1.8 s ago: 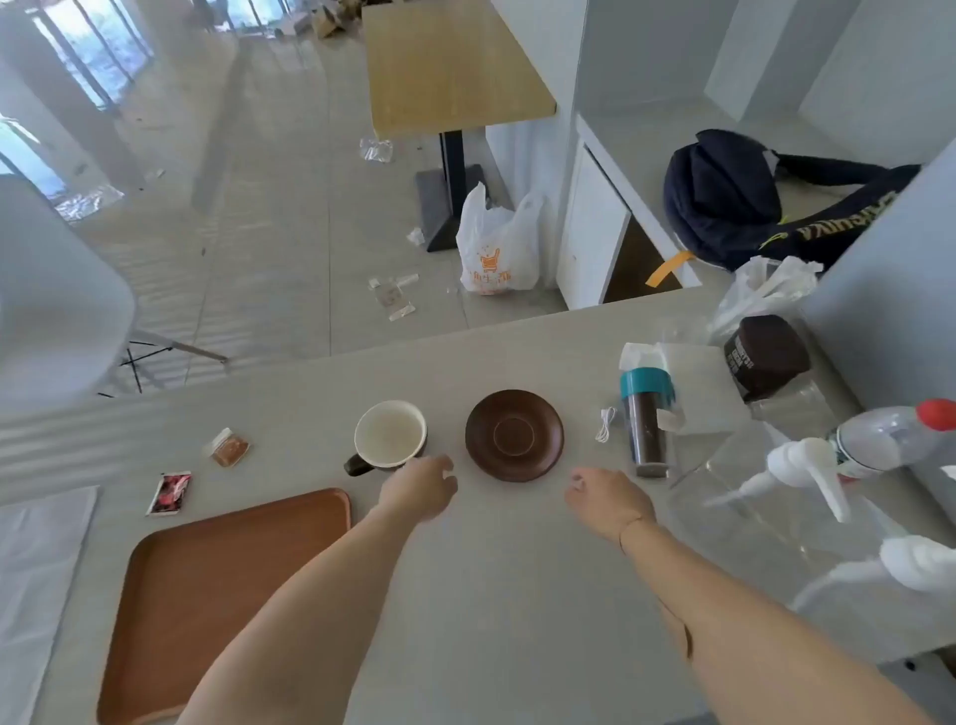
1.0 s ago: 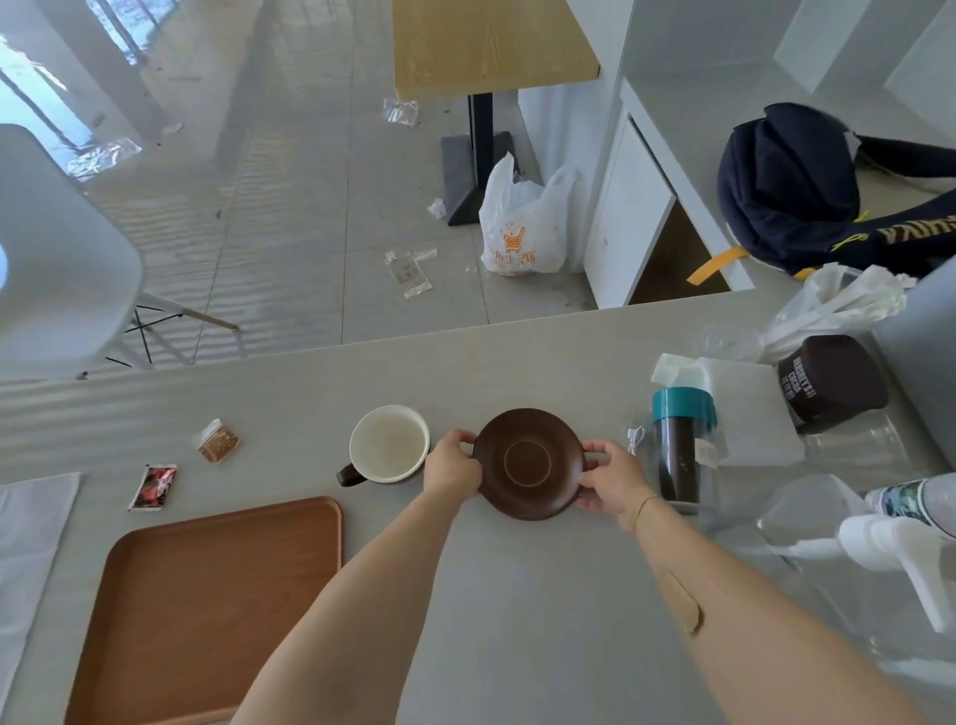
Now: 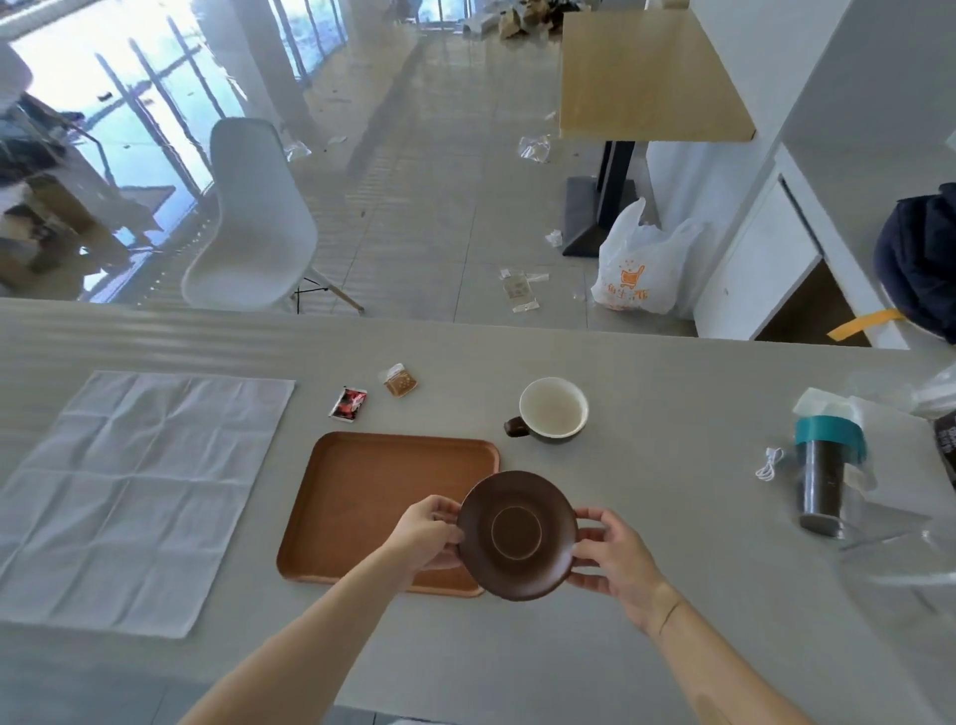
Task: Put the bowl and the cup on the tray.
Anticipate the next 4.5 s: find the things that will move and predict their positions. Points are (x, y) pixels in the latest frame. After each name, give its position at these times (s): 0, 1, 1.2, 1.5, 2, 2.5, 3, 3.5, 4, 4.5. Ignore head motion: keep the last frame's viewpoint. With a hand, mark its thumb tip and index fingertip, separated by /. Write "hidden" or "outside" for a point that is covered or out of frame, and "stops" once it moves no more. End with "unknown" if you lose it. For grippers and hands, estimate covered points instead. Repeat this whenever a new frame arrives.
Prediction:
dark brown saucer: (517, 535) (443, 516) stops
brown cup with white interior: (553, 410) (553, 410) (553, 410) (553, 410) (553, 410) (553, 408) (553, 408) (498, 416) (446, 486) (440, 500)
left hand: (458, 540)/(463, 518) (395, 517)/(397, 498) (395, 513)/(398, 494) (396, 514)/(399, 493) (430, 462)/(430, 455) (518, 417)/(514, 430) (512, 417)/(510, 431) (449, 428)/(446, 446) (398, 485)/(398, 498) (393, 493)/(388, 509)
right hand: (570, 551)/(569, 521) (493, 533)/(492, 502) (495, 530)/(493, 498) (493, 529)/(492, 498) (539, 532)/(556, 513) (541, 538)/(566, 501) stops

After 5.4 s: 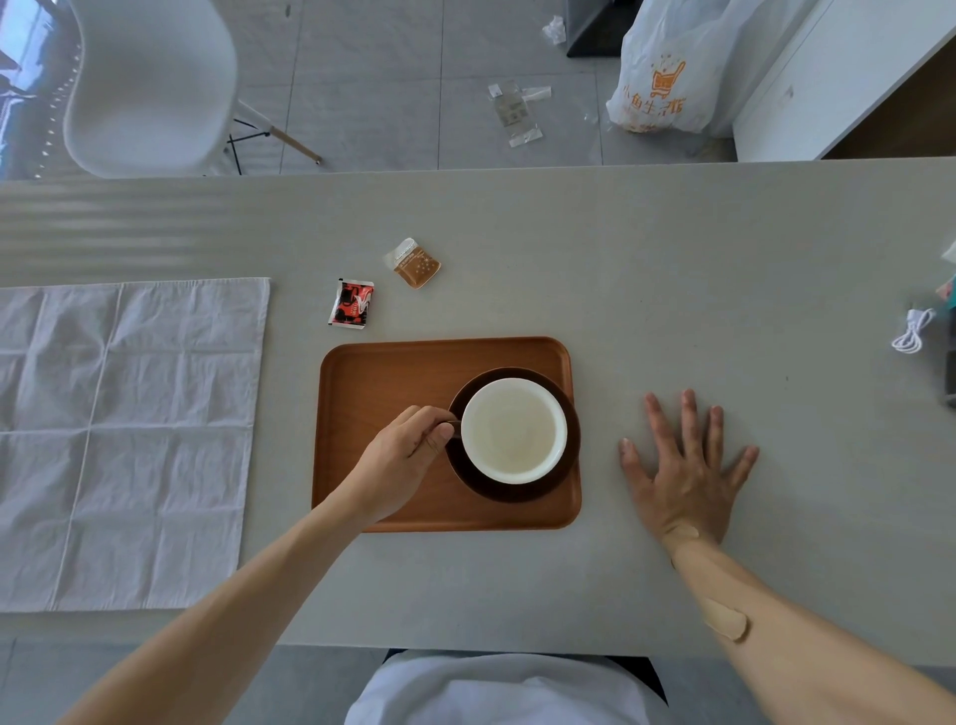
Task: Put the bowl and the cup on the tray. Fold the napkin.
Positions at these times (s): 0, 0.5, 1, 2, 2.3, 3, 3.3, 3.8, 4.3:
left hand: (447, 425)/(456, 420) (445, 425)/(455, 419) (422, 439)/(428, 417) outside outside outside outside outside outside
right hand: (629, 444)/(656, 399) (629, 444)/(657, 398) (629, 440)/(657, 396) (464, 711)/(455, 661) outside outside (103, 695)/(135, 643) (167, 630)/(179, 562) (214, 685)/(178, 640)

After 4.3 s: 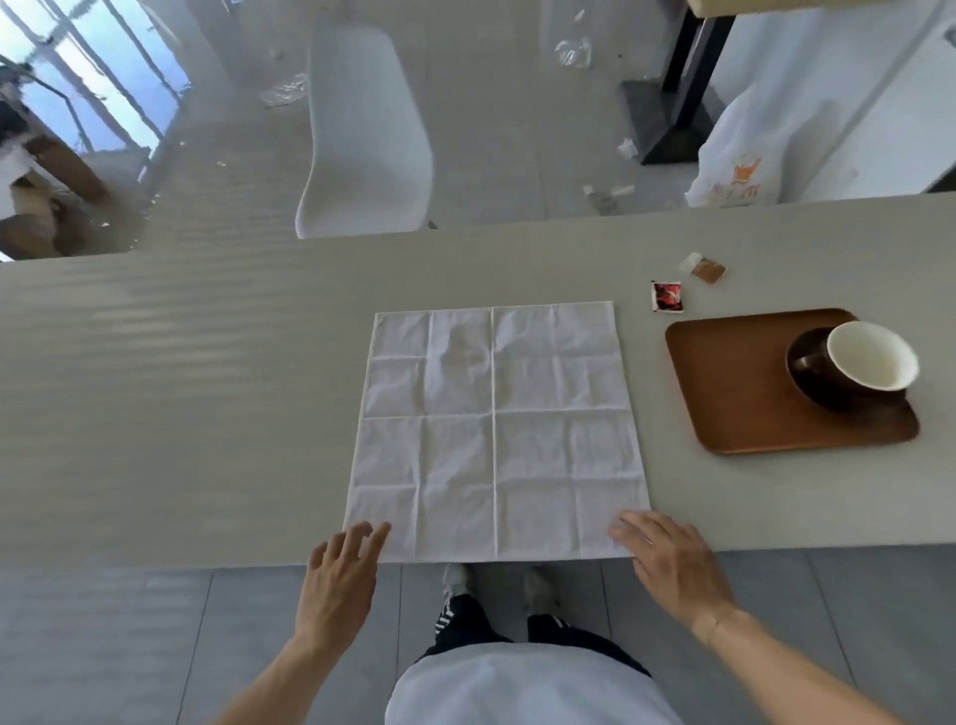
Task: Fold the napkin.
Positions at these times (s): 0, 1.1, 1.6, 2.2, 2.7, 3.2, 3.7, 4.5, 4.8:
white cloth napkin: (494, 417) (497, 399) (498, 372) (498, 377) (497, 375) stops
left hand: (361, 588)/(382, 535) (362, 404)/(367, 400) (383, 315)/(387, 311) (388, 315)/(387, 316) (387, 316)/(378, 317) (491, 373)/(489, 347) (429, 398)/(417, 367) (498, 342)/(493, 318) (433, 342)/(421, 315)
right hand: (659, 587)/(622, 547) (623, 405)/(623, 401) (603, 315)/(603, 313) (595, 305)/(599, 306) (599, 300)/(611, 305) (511, 373)/(515, 346) (572, 375)/(595, 352) (517, 335)/(524, 308) (570, 329)/(586, 306)

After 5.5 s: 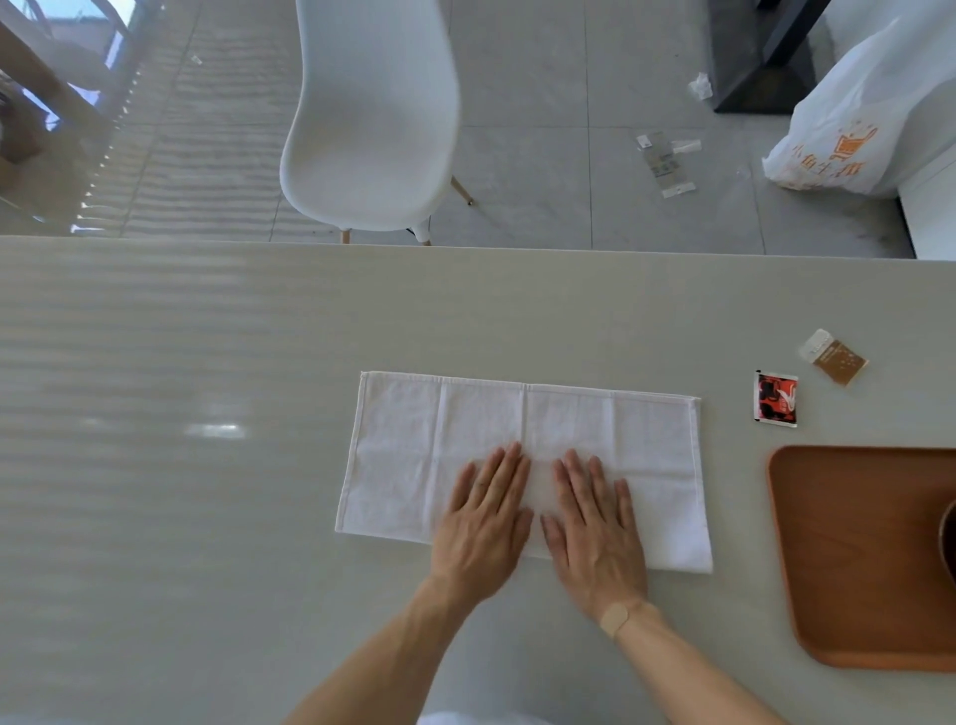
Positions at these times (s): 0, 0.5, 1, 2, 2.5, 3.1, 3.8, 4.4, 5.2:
white cloth napkin: (526, 469) (526, 469) (523, 464) (451, 483) (515, 501) (540, 479) (538, 479) stops
left hand: (520, 507)/(515, 459) (400, 503)/(384, 453) (372, 468)/(346, 449) (279, 428)/(275, 438) (473, 452)/(457, 453) (607, 472)/(595, 470) (598, 497)/(594, 492) (519, 482)/(506, 433) (526, 426)/(519, 383)
right hand: (554, 513)/(568, 464) (632, 515)/(659, 469) (676, 534)/(705, 487) (605, 540)/(627, 487) (674, 543)/(688, 498) (670, 542)/(688, 495) (674, 543)/(691, 497) (549, 483)/(557, 438) (543, 429)/(552, 388)

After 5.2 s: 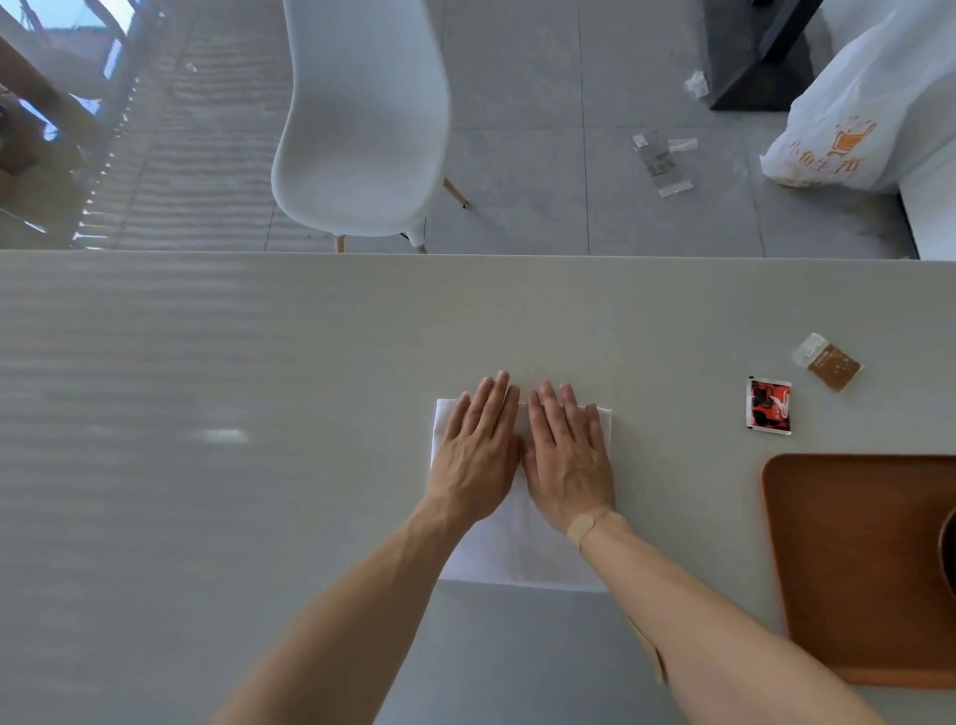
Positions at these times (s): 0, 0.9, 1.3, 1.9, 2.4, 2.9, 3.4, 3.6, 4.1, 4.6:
white cloth napkin: (521, 492) (521, 492) (521, 492) (521, 492) (521, 492) (519, 499) (520, 520) (520, 549) stops
left hand: (513, 437)/(506, 393) (517, 514)/(507, 464) (471, 527)/(455, 474) (451, 532)/(430, 478) (454, 414)/(444, 392) (447, 413)/(449, 405) (441, 442)/(444, 435) (435, 492)/(439, 478) (427, 579)/(436, 569) (429, 592)/(430, 587)
right hand: (530, 440)/(540, 397) (532, 522)/(536, 470) (550, 533)/(566, 477) (556, 538)/(571, 479) (576, 446)/(582, 393) (575, 441)/(583, 413) (600, 460)/(594, 454) (608, 499)/(586, 474) (608, 604)/(592, 577) (594, 622)/(587, 596)

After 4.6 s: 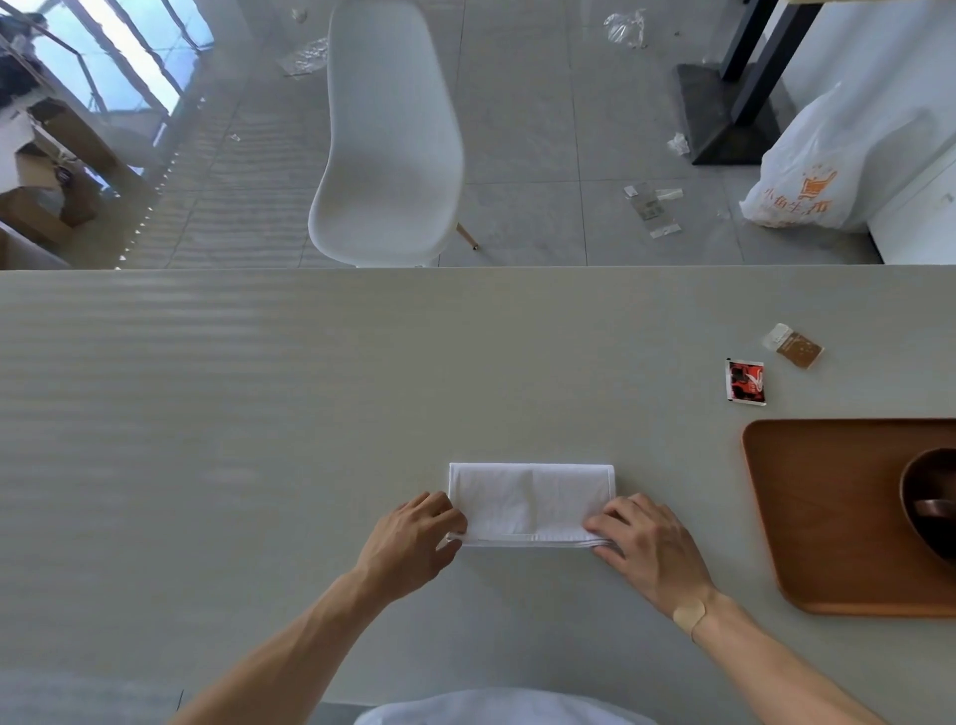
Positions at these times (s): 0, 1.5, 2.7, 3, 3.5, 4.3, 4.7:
white cloth napkin: (532, 504) (530, 507) (531, 510) (528, 518) (507, 518) (542, 505) (534, 506)
left hand: (457, 539)/(458, 534) (495, 502)/(481, 455) (472, 505)/(459, 453) (469, 515)/(445, 500) (448, 510)/(445, 491) (565, 504)/(549, 477) (583, 521)/(560, 488)
right hand: (603, 567)/(596, 540) (557, 500)/(568, 454) (606, 532)/(618, 477) (611, 533)/(621, 486) (581, 554)/(596, 523) (622, 535)/(627, 498) (619, 540)/(628, 495)

